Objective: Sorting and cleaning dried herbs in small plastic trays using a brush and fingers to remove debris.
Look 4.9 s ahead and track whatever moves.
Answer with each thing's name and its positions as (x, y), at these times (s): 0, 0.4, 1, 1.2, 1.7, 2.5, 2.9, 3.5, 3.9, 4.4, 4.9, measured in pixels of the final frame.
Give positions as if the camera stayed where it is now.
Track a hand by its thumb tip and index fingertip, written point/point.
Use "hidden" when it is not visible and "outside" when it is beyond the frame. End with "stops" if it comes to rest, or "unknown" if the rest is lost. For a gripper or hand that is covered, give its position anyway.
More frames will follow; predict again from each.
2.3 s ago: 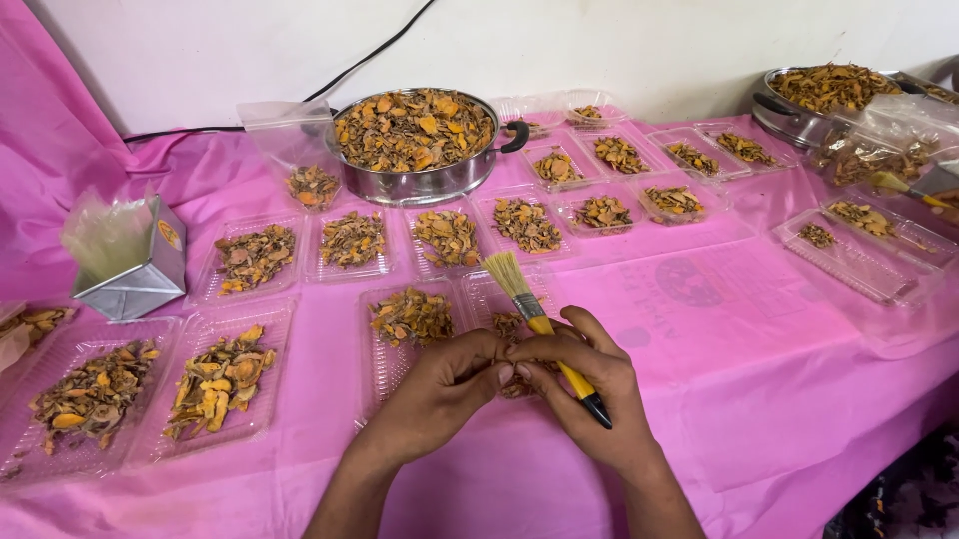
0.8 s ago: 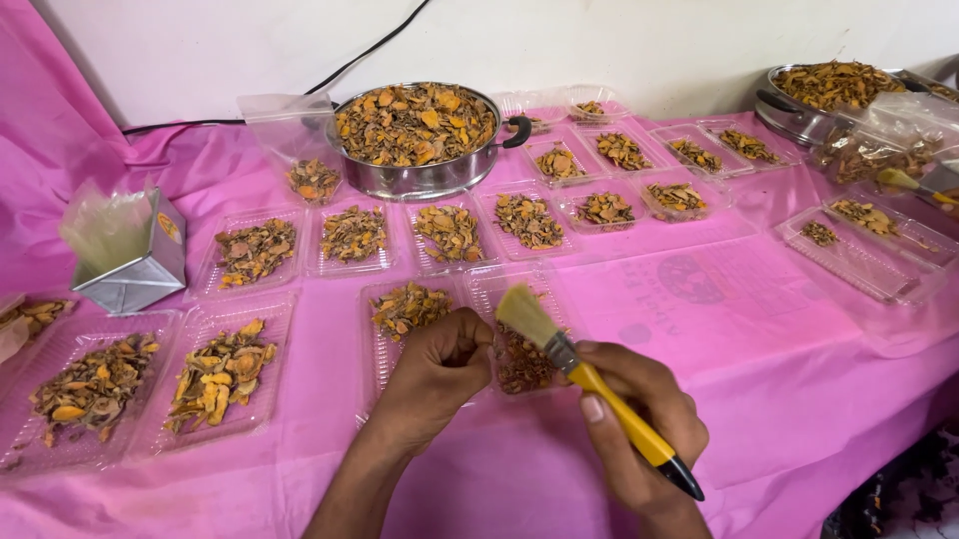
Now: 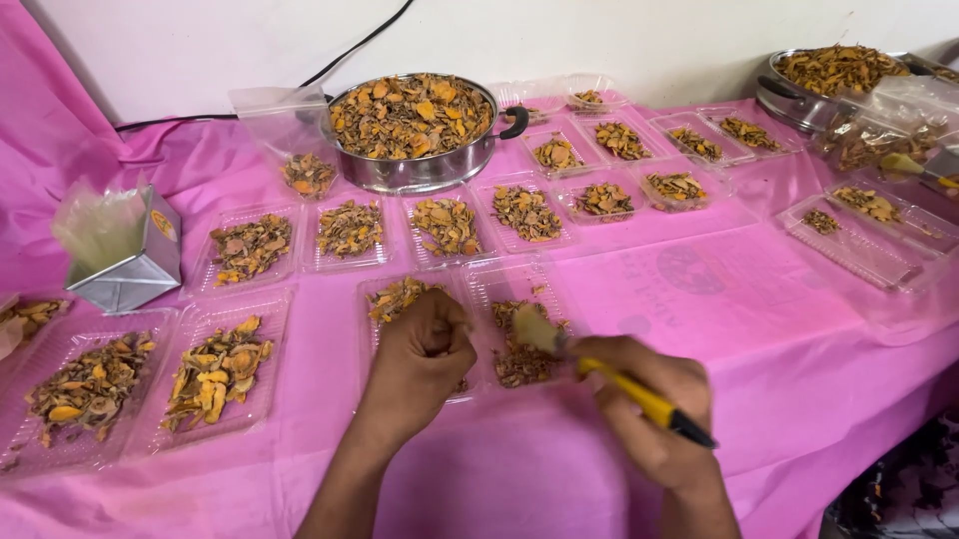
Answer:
yellow-handled brush: (614, 380) (627, 323) (580, 292) (575, 296) (584, 308) (600, 360) (581, 362) (595, 358) (611, 334) (548, 329) (545, 347)
small dried herb piece: hidden hidden hidden hidden (519, 328) (485, 316) (477, 323) (483, 326) (494, 326) (506, 339) (512, 353)
left hand: (457, 345)/(458, 340) (411, 313)/(415, 326) (406, 324)/(417, 313) (427, 328)/(442, 317) (510, 336)/(518, 334) (477, 333)/(485, 338) (480, 334)/(492, 344) (489, 336)/(499, 343) (478, 343)/(483, 346) (502, 344)/(501, 358) (509, 354)/(505, 370)
right hand: (601, 381)/(571, 350) (603, 322)/(579, 316) (567, 346)/(545, 337) (558, 351)/(540, 343) (536, 331)/(525, 327) (649, 369)/(600, 329) (605, 350)/(562, 334) (625, 343)/(576, 334) (635, 315)/(591, 307) (520, 348)/(514, 332) (518, 360)/(517, 370)

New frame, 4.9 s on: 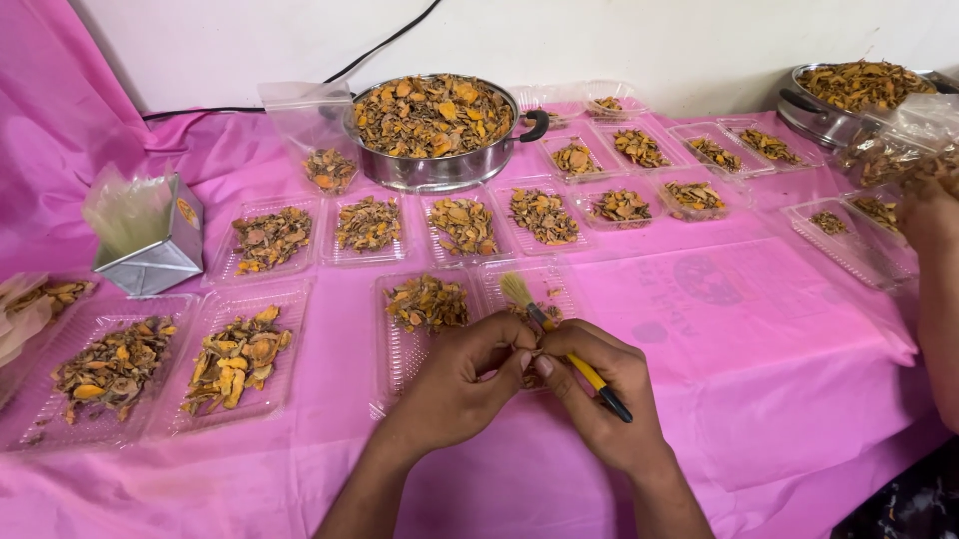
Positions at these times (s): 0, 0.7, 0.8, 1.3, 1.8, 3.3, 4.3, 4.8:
yellow-handled brush: (566, 347) (616, 408) (620, 381) (609, 323) (638, 288) (595, 321) (610, 370) (601, 353)
small dried herb piece: (533, 352) (499, 314) hidden hidden hidden hidden hidden hidden
small dried herb piece: hidden hidden hidden hidden hidden (533, 333) (494, 319) (489, 321)
left hand: (530, 354)/(526, 369) (484, 333)/(475, 337) (475, 329)/(469, 335) (413, 298)/(418, 310) (427, 306)/(432, 328) (526, 340)/(533, 341) (480, 339)/(478, 343) (479, 345)/(473, 347)
right hand: (540, 360)/(538, 369) (581, 406)/(576, 416) (615, 402)/(592, 401) (588, 326)/(567, 324) (647, 321)/(582, 307) (548, 343)/(540, 336) (626, 373)/(593, 344) (608, 347)/(578, 331)

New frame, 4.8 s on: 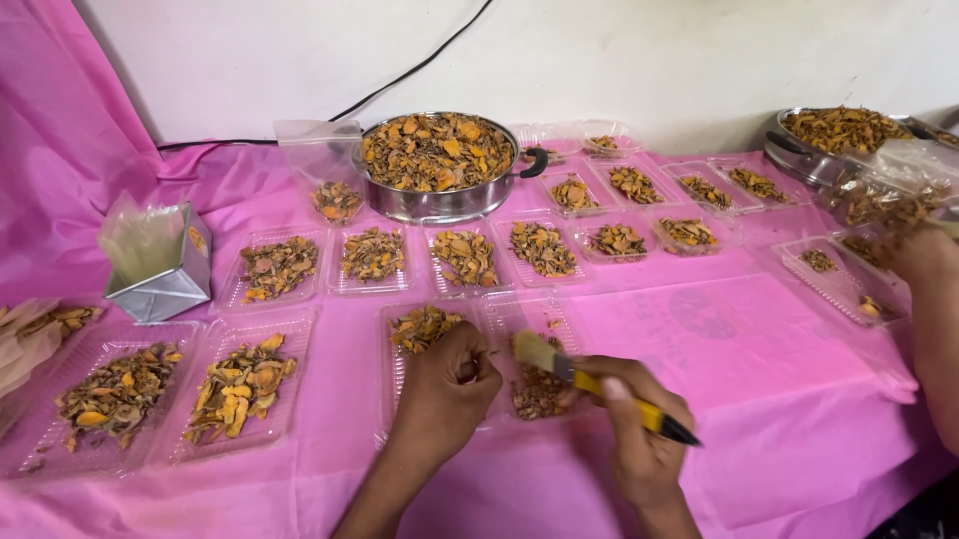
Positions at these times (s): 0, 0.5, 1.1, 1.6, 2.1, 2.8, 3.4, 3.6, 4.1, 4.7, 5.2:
yellow-handled brush: (602, 388) (575, 406) (562, 369) (570, 373) (588, 407) (631, 389) (662, 360) (643, 326) (584, 293) (582, 362) (583, 368)
small dried herb piece: (493, 353) (490, 351) (519, 372) (524, 373) (513, 359) (501, 344) hidden hidden hidden hidden hidden
left hand: (482, 377)/(477, 379) (485, 374)/(474, 377) (507, 374)/(511, 384) (513, 376)/(514, 391) (476, 362)/(483, 355) (488, 359)/(487, 367) (431, 336)/(434, 332) (416, 340)/(431, 333) (420, 345)/(415, 355) (508, 364)/(521, 359) (515, 380)/(517, 387)
right hand: (609, 382)/(580, 366) (587, 417)/(553, 380) (536, 379)/(526, 370) (544, 385)/(540, 367) (575, 406)/(557, 381) (617, 395)/(599, 361) (644, 357)/(633, 331) (613, 328)/(591, 319) (576, 334)/(563, 332) (543, 366)/(537, 355) (549, 375)/(551, 366)

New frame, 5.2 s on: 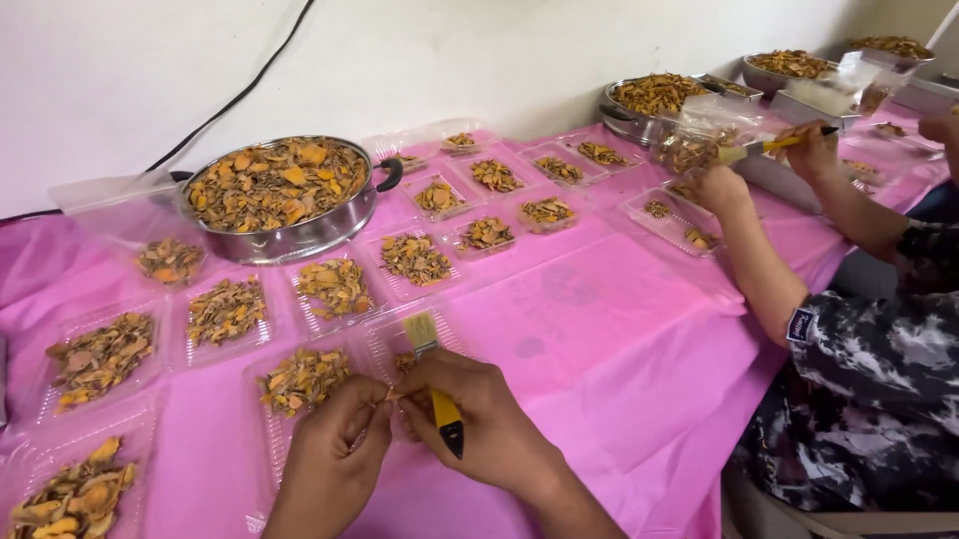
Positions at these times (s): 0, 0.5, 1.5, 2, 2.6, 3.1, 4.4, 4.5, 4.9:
yellow-handled brush: (436, 386) (469, 385) (458, 408) (400, 392) (405, 398) (480, 394) (423, 381) (426, 373) (434, 337)
small dried herb piece: (391, 394) (357, 391) (350, 387) (358, 404) (369, 413) (367, 399) hidden hidden hidden
left hand: (390, 412)/(392, 419) (353, 411)/(357, 411) (343, 405)/(353, 401) (356, 410)/(358, 427) (371, 418)/(368, 434) (356, 409)/(370, 412) (351, 434)/(354, 449) (350, 440)/(348, 451) (351, 440)/(345, 455)
right hand: (405, 403)/(401, 396) (457, 403)/(439, 351) (443, 423)/(433, 389) (376, 409)/(360, 400) (380, 407)/(381, 418) (482, 404)/(463, 359) (405, 443)/(397, 436) (409, 434)/(399, 430) (422, 397)/(409, 391)

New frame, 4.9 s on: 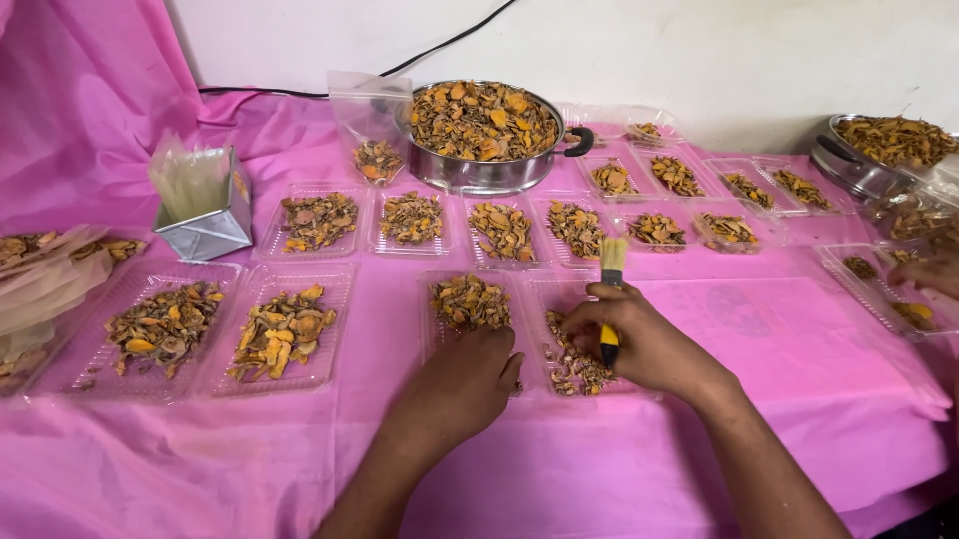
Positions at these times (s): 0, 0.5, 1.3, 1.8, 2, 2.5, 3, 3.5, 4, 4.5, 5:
yellow-handled brush: (610, 302) (627, 304) (644, 332) (640, 335) (642, 339) (630, 347) (709, 395) (637, 405) (617, 354) (629, 362) (688, 378)
small dried herb piece: hidden hidden (578, 336) (581, 333) (581, 345) (566, 348) (552, 338) (557, 339) (562, 341) (573, 354) (551, 330)
left hand: (521, 361)/(503, 371) (539, 357)/(520, 379) (570, 346)/(576, 348) (574, 347)/(583, 354) (570, 353)/(584, 358) (557, 359)/(563, 358) (534, 348)/(554, 358) (521, 354)/(528, 356) (555, 342)/(546, 363) (570, 357)/(565, 376) (540, 338)/(540, 353)
right hand: (577, 352)/(568, 342) (591, 327)/(582, 330) (583, 338)/(583, 329) (585, 344)/(581, 330) (583, 348)/(583, 339) (575, 350)/(573, 345) (720, 401)/(647, 380) (607, 389)/(612, 422) (581, 364)/(575, 336) (585, 358)/(584, 357) (696, 360)/(646, 344)

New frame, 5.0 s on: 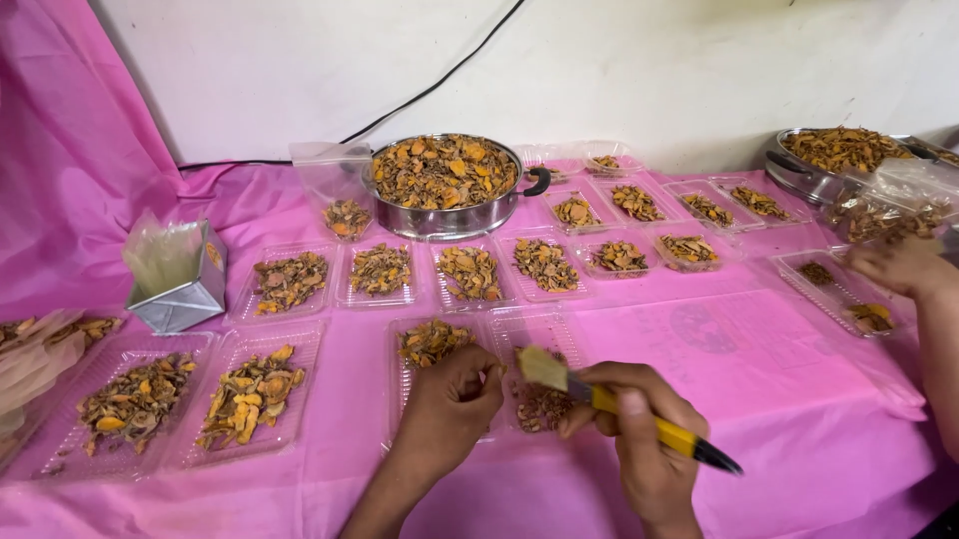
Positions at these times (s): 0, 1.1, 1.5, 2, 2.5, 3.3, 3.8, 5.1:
yellow-handled brush: (623, 407) (603, 362) (576, 351) (595, 362) (582, 387) (601, 417) (575, 437) (572, 393)
small dried herb piece: hidden hidden hidden (534, 371) (527, 380) (485, 366) (492, 368) (527, 392)
left hand: (496, 379)/(496, 394) (432, 352)/(433, 359) (432, 350)/(435, 361) (505, 380)/(513, 379) (523, 389)/(530, 393) (476, 374)/(478, 383) (483, 378)/(482, 388) (528, 399)/(528, 413)
right hand: (625, 389)/(585, 377) (575, 370)/(542, 354) (542, 390)/(540, 383) (538, 381)/(533, 364) (532, 387)/(528, 382) (623, 431)/(588, 381) (568, 422)/(537, 409) (537, 392)/(535, 387)

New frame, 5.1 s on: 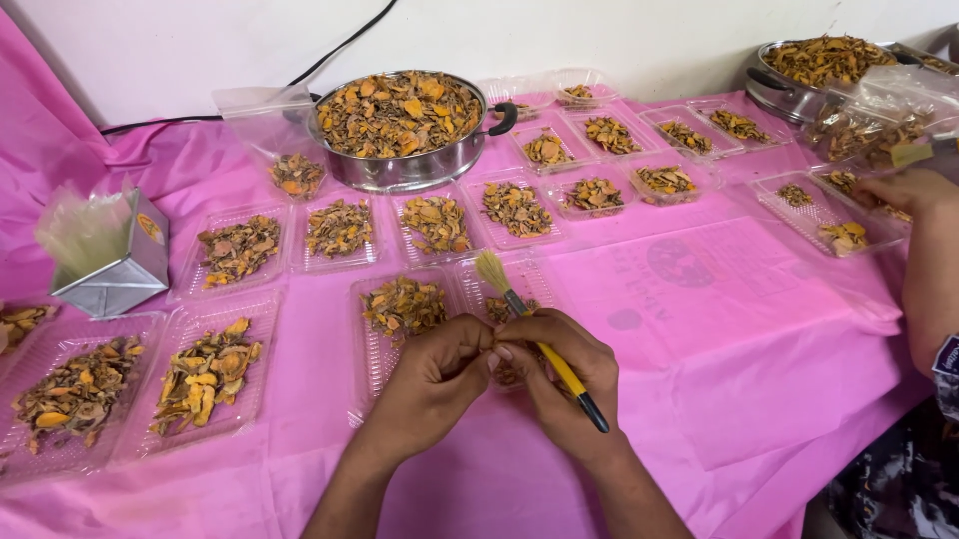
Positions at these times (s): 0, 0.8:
yellow-handled brush: (542, 341) (574, 391)
small dried herb piece: (494, 344) (471, 326)
left hand: (497, 352)/(498, 367) (459, 344)/(461, 348)
right hand: (504, 344)/(502, 339) (562, 388)/(559, 344)

